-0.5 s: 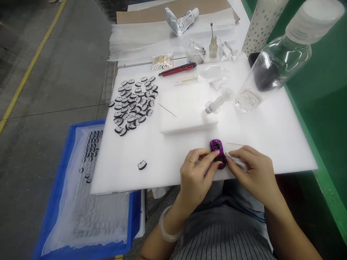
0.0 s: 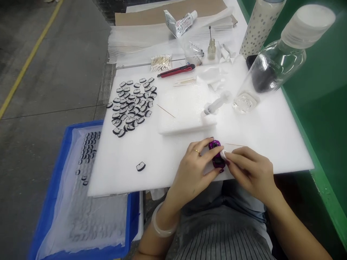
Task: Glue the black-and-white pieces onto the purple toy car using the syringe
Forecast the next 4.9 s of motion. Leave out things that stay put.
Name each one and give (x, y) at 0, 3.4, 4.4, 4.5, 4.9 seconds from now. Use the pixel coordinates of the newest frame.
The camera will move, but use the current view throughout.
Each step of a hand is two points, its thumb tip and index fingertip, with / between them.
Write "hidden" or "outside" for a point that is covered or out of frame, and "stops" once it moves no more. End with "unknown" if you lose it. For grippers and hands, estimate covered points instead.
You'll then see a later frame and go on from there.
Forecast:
purple toy car: hidden (211, 163) (220, 166) stops
clear glue syringe: (216, 105) (216, 105) (275, 147) (288, 155) (268, 149)
white wiping cloth: (224, 155) (282, 129) stops
left hand: (218, 167)/(224, 148) (216, 171)/(212, 148) (222, 177)/(224, 155) stops
right hand: (230, 161)/(224, 156) (219, 159)/(213, 155) (302, 151)/(260, 162) (345, 149)/(278, 171) (313, 133)/(265, 166)

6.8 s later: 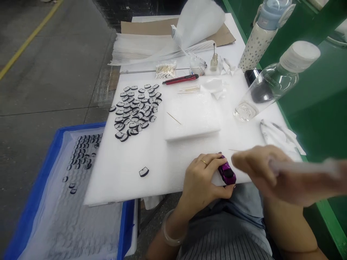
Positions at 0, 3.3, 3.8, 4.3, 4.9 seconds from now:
purple toy car: (226, 171) (221, 156) stops
clear glue syringe: (279, 167) (225, 118) stops
white wiping cloth: (280, 138) (280, 57) (214, 159) (213, 166) (231, 185)
clear plastic bottle with white cap: (273, 83) (260, 86) (261, 83) stops
small black-and-white piece: (144, 172) (208, 163) (208, 164) (208, 166) (219, 171)
left hand: (229, 181)/(227, 162) (203, 163)/(210, 157) (208, 166)/(213, 161) (210, 165)/(214, 159) (219, 171)/(225, 165)
right hand: (313, 146)/(271, 173) (278, 61)/(288, 35) (220, 169)/(211, 169) (224, 174)/(215, 171) (223, 169)/(234, 175)

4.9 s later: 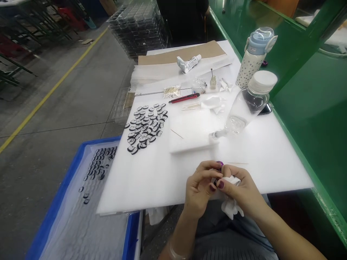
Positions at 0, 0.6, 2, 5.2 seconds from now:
purple toy car: (220, 166) (220, 166) (221, 175) hidden
white wiping cloth: (230, 198) (221, 183) (237, 182) (274, 158)
left hand: (215, 183)/(221, 177) (210, 180)/(214, 173) (217, 181)/(221, 172) unknown
right hand: (218, 181)/(230, 187) (224, 189)/(218, 185) (231, 179)/(229, 179) (312, 119)/(310, 115)

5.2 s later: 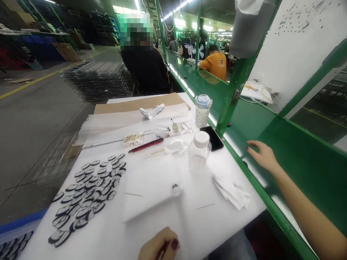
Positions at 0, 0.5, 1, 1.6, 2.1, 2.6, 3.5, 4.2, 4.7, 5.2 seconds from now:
purple toy car: hidden hidden (248, 159) (192, 242) (194, 235) (193, 235) (195, 232) (197, 232) (197, 234) (195, 232)
clear glue syringe: (175, 191) (175, 191) (175, 191) (177, 185) (219, 226) (218, 216) (214, 247) (213, 251) (178, 175) (181, 169)
right hand: (249, 147)/(248, 143) (228, 129)/(231, 128) (247, 165)/(249, 156) (172, 189)/(173, 184) (249, 205)/(224, 237) (239, 199)/(224, 226) (205, 254)/(228, 250) (235, 239)/(232, 258) (185, 183)/(178, 179) (204, 200)/(205, 201)

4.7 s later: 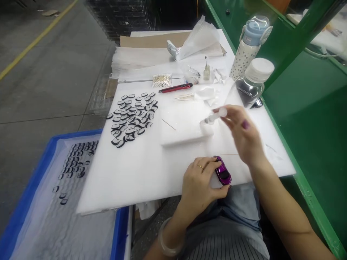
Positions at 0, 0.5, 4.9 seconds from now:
right hand: (232, 117)/(218, 117) (232, 149)/(231, 151) unknown

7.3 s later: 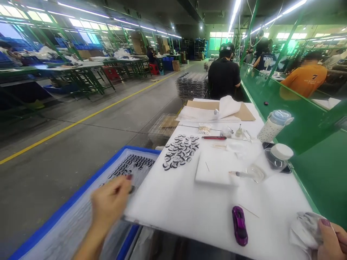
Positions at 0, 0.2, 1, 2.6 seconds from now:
white wiping cloth: hidden (322, 243) (307, 237) hidden
small black-and-white piece: (131, 189) (145, 193) (191, 204) (209, 213)
left hand: (133, 179)/(127, 193) (197, 196)/(188, 208) (193, 201)/(195, 195) (209, 212)/(212, 211)

